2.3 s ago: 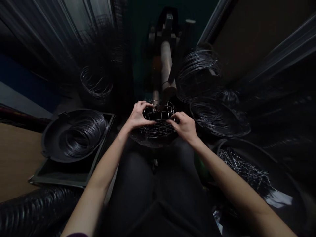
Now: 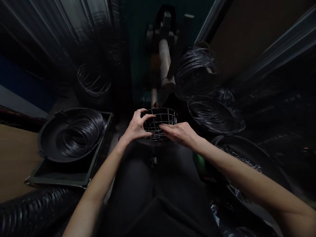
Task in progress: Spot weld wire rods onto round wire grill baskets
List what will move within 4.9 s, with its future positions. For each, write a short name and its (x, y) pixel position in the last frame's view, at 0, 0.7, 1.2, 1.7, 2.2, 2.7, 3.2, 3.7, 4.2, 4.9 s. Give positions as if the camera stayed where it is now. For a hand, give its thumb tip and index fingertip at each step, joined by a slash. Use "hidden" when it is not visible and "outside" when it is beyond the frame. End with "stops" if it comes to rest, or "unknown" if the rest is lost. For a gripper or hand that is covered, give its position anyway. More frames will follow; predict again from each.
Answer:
round wire grill basket: (159, 124) (157, 119) (156, 118) (156, 114) (156, 112) (153, 110) (151, 106) (153, 107) (155, 124) (159, 125)
short wire rod: (160, 124) (158, 116) (158, 111) (160, 108) hidden hidden hidden hidden hidden hidden
short wire rod: hidden hidden hidden hidden hidden hidden hidden (229, 153) (190, 142) (157, 125)
left hand: (151, 133)/(154, 116) (150, 126)/(152, 110) (151, 120)/(151, 105) (150, 113)/(150, 99) (149, 112)/(150, 99) (144, 118)/(134, 95) (140, 124)/(134, 101) (141, 122)/(132, 102) (148, 133)/(141, 113) (154, 133)/(154, 118)
right hand: (165, 131)/(161, 130) (163, 123)/(158, 121) (162, 117)/(158, 112) (163, 106)/(164, 106) (188, 121)/(188, 119) (218, 162)/(219, 163) (234, 158)/(231, 157) (228, 150)/(228, 155) (184, 144)/(185, 140) (162, 131)/(157, 128)

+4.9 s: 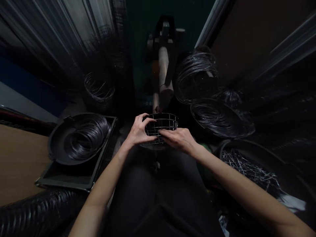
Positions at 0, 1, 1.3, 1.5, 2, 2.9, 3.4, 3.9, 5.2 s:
round wire grill basket: (160, 130) (158, 124) (157, 126) (157, 124) (155, 117) (152, 124) (157, 128) (159, 126) (156, 116)
short wire rod: (159, 129) (157, 120) (158, 120) (161, 119) (162, 111) hidden hidden hidden hidden
short wire rod: hidden hidden hidden hidden hidden hidden (157, 125) (159, 123) (160, 111)
left hand: (155, 137)/(155, 122) (153, 130)/(153, 115) (154, 129)/(152, 115) (153, 126)/(151, 112) (153, 116)/(149, 102) (143, 130)/(134, 111) (151, 135)/(153, 120) (154, 132)/(154, 117) (153, 116)/(151, 102)
right hand: (163, 136)/(159, 133) (162, 128)/(158, 123) (163, 127)/(159, 123) (165, 124)/(165, 123) (164, 113)/(164, 113) (184, 155)/(179, 148) (161, 134)/(157, 128) (167, 131)/(159, 127) (164, 114)/(165, 112)

